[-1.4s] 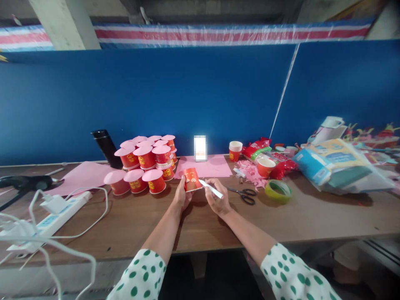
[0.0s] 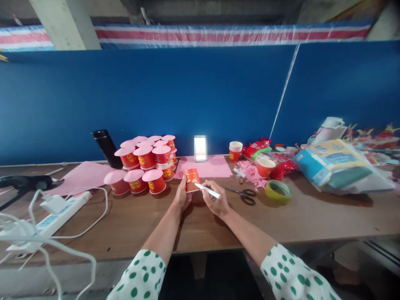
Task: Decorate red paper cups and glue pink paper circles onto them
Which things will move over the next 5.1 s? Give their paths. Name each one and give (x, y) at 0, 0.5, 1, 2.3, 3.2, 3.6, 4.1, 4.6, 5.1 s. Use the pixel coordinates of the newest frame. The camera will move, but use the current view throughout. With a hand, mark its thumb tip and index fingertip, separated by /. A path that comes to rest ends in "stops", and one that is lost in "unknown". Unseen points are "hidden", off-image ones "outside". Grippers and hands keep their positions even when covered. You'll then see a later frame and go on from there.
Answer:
right hand: (203, 190)/(202, 189) (203, 190)/(201, 189) (206, 188)/(204, 187) (206, 185)/(202, 179) (207, 185)/(203, 178) (207, 185)/(203, 178) (207, 185)/(202, 179) (206, 186)/(202, 179) (209, 187)/(207, 191)

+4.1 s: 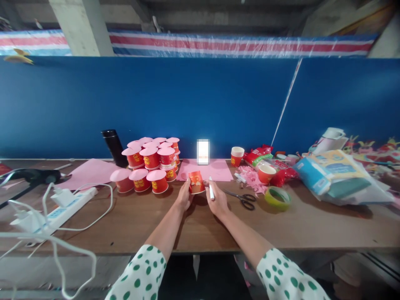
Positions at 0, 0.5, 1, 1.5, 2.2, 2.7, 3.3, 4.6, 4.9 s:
right hand: (208, 188)/(204, 182) (208, 189)/(204, 181) (210, 189)/(208, 193) (213, 186)/(211, 195) stops

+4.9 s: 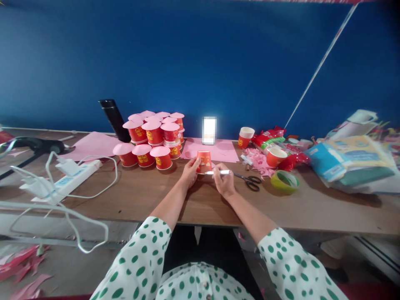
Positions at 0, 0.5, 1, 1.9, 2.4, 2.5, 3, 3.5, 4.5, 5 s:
left hand: (201, 158)/(202, 157) (200, 157)/(200, 160) (198, 156)/(199, 159) stops
right hand: (215, 167)/(214, 176) (218, 166)/(217, 174) (219, 166)/(217, 174) (220, 165)/(216, 170) (215, 169)/(211, 167) (214, 170)/(210, 168) (213, 170)/(209, 164) (213, 170)/(210, 165) (212, 171)/(208, 170) (213, 170)/(209, 170)

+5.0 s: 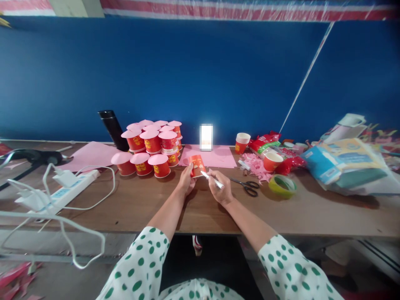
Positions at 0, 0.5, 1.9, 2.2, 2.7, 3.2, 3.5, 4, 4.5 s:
right hand: (211, 177)/(207, 177) (211, 177)/(207, 176) (213, 174)/(210, 167) (212, 174)/(210, 168) (212, 174)/(210, 168) (213, 174)/(211, 169) (212, 174)/(210, 168) (212, 174)/(210, 169) (211, 176)/(210, 173)

